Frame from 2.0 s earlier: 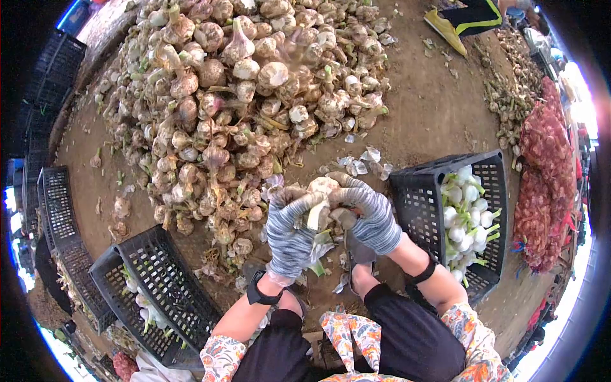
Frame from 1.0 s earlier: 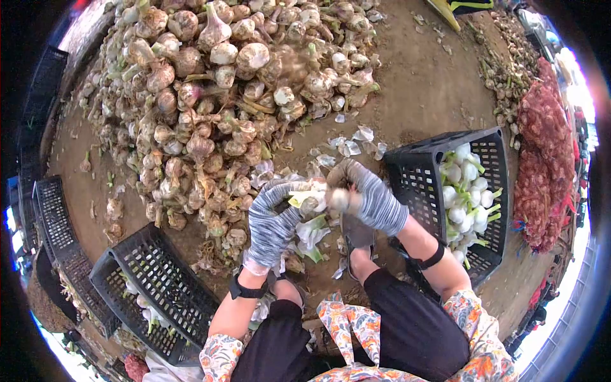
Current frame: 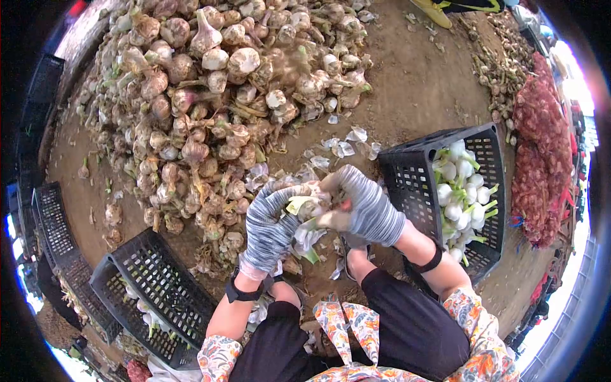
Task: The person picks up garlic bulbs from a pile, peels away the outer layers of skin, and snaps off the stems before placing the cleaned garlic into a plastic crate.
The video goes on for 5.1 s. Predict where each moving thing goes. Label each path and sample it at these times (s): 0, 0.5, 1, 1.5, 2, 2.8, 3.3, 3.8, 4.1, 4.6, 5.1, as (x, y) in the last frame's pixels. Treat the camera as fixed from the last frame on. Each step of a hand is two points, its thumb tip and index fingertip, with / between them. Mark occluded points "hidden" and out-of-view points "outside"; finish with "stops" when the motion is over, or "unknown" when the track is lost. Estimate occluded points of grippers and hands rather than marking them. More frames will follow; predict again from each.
garlic bulb with split stem: (316, 200) (317, 202) (318, 202) (316, 202) (326, 206) (327, 206) (321, 199) (318, 202) (310, 205) stops
left hand: (309, 210)/(302, 193) (308, 209)/(303, 195) (309, 211)/(303, 194) (307, 211)/(304, 192) (312, 210)/(301, 197) (313, 210)/(305, 199) (305, 203)/(300, 191) (300, 199)/(299, 192) (292, 201)/(292, 197) (299, 210)/(299, 198) (305, 215)/(296, 198)
right hand: (328, 203)/(327, 190) (340, 192)/(340, 181) (334, 194)/(330, 188) (333, 200)/(333, 190) (332, 205)/(332, 189) (334, 210)/(333, 194) (475, 104)/(470, 100) (316, 225)/(320, 184) (332, 196)/(323, 188) (321, 204)/(325, 196) (318, 212)/(319, 193)

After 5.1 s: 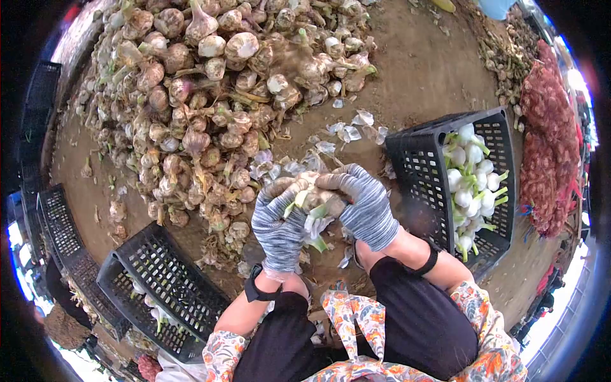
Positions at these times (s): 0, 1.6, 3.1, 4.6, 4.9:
garlic bulb with long green stem: hidden hidden (301, 180) (304, 203) (287, 182)
left hand: (311, 202)/(301, 185) (268, 189)/(259, 178) (297, 199)/(298, 161) (286, 208)/(292, 189) (265, 187)/(283, 175)
right hand: (324, 199)/(325, 179) (267, 42)/(276, 39) (325, 177)/(316, 165) (341, 177)/(334, 181) (332, 207)/(328, 197)

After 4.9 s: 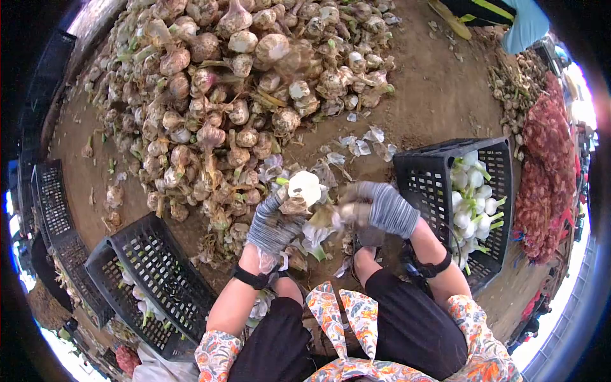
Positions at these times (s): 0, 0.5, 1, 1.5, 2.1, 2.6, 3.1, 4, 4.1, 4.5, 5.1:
garlic bulb with long green stem: (304, 188) (315, 182) (328, 188) (500, 239) hidden hidden hidden hidden hidden hidden hidden
small garlic bulb: hidden hidden hidden hidden (316, 191) (313, 193) (318, 192) (312, 197) (308, 200) (312, 206) (315, 207)
left hand: (282, 191)/(298, 181) (298, 185)/(301, 182) (318, 192)/(311, 185) (253, 149)/(242, 127) (330, 207)/(311, 175) (301, 186)/(317, 176) (301, 187)/(315, 174) (298, 172)/(309, 171) (295, 169)/(313, 182) (317, 199)/(319, 189) (308, 210)/(312, 196)
right hand: (347, 217)/(342, 207) (347, 185)/(348, 165) (334, 203)/(333, 172) (435, 240)/(407, 228) (324, 177)/(321, 170) (342, 194)/(334, 181) (331, 187)/(330, 173) (329, 210)/(327, 208) (326, 214)/(325, 202) (337, 214)/(327, 204) (345, 201)/(331, 191)

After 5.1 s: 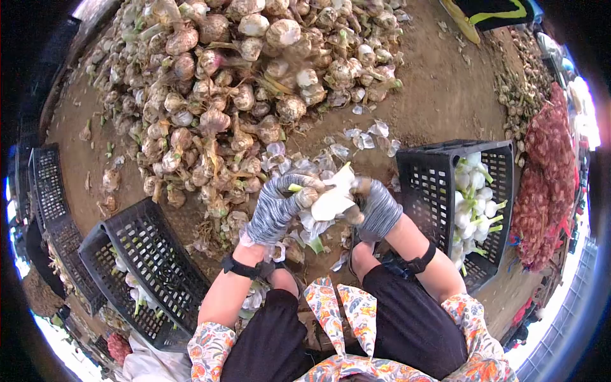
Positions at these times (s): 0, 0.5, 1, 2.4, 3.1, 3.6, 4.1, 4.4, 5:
small garlic bulb: (319, 197) (315, 197) (312, 184) hidden hidden hidden hidden hidden hidden
round garlic bulb: (291, 108) (291, 108) (291, 108) (299, 149) (304, 189) (294, 197) (315, 199) (316, 200) (302, 178)
left hand: (313, 199)/(317, 185) (299, 181)/(312, 180) (291, 176)/(305, 180) (294, 205)/(257, 163) (320, 211)/(296, 165) (275, 167)/(301, 180) (306, 201)/(302, 190) (288, 197)/(297, 183) (279, 177)/(286, 178)
right hand: (349, 193)/(335, 182) (341, 203)/(337, 191) (331, 206)/(331, 181) (316, 139)/(300, 143) (320, 181)/(320, 172) (320, 212)/(308, 196) (347, 187)/(330, 172) (341, 180)/(330, 180) (327, 200)/(335, 176)

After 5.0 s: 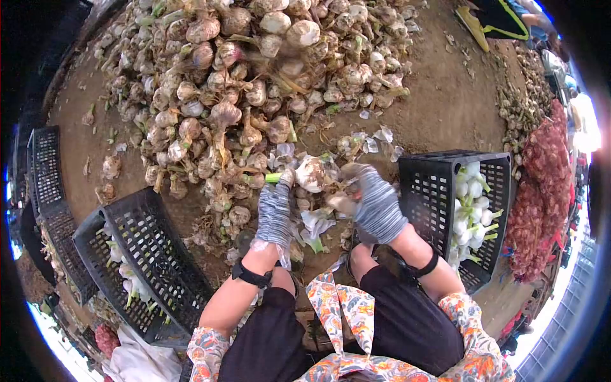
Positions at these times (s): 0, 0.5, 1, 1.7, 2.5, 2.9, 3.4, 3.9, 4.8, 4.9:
round garlic bulb: (312, 175) (318, 189) (314, 190) (359, 197) hidden hidden hidden hidden hidden hidden
small garlic bulb with long stem: (250, 136) (250, 136) (250, 136) (250, 136) (317, 174) (323, 178) (329, 181) (317, 185) (327, 179) (329, 181)
left hand: (289, 172)/(296, 174) (296, 182)/(292, 181) (284, 179)/(292, 180) (323, 188)/(322, 184) (310, 184)/(316, 157) (330, 198)/(318, 161) (331, 200)/(322, 165) (294, 161)/(318, 162) (327, 184)/(316, 163) (333, 185)/(322, 164)
right hand: (338, 197)/(345, 174) (355, 176)/(358, 163) (347, 194)/(348, 162) (362, 209)/(355, 181) (325, 165)/(324, 160) (338, 169)/(334, 164) (346, 171)/(344, 165) (346, 189)/(345, 174) (358, 187)/(347, 174) (353, 190)/(346, 166)

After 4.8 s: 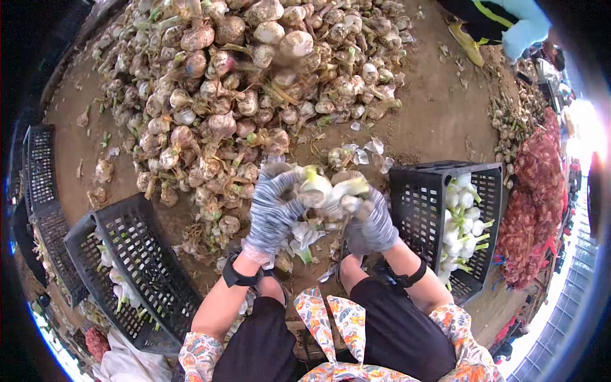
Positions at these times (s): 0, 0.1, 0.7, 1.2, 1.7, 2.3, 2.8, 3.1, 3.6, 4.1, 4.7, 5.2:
small garlic bulb with long stem: (316, 191) (318, 193) (292, 192) hidden hidden hidden hidden hidden hidden hidden hidden hidden
large garlic bulb with thick stem: (276, 140) (276, 140) (276, 140) (275, 141) (282, 184) (298, 189) (296, 188) (298, 196) (306, 176) (301, 210) (302, 180) (311, 189)
left hand: (316, 197)/(305, 176) (322, 198)/(311, 177) (269, 191)/(287, 179) (104, 286)/(91, 285) (301, 208)/(274, 160) (301, 209)/(292, 172) (266, 168)/(302, 192) (285, 187)/(285, 173) (301, 196)/(294, 182) (273, 208)/(299, 184) (273, 190)/(284, 185) (292, 193)/(281, 189)
right hand: (346, 200)/(336, 187) (342, 204)/(335, 179) (330, 220)/(335, 205) (276, 151)/(274, 135) (304, 176)/(305, 176) (320, 184)/(315, 175) (327, 214)/(321, 193) (324, 211)/(315, 196) (330, 216)/(325, 192) (363, 179)/(338, 181) (307, 213)/(322, 186) (321, 186)/(322, 180)

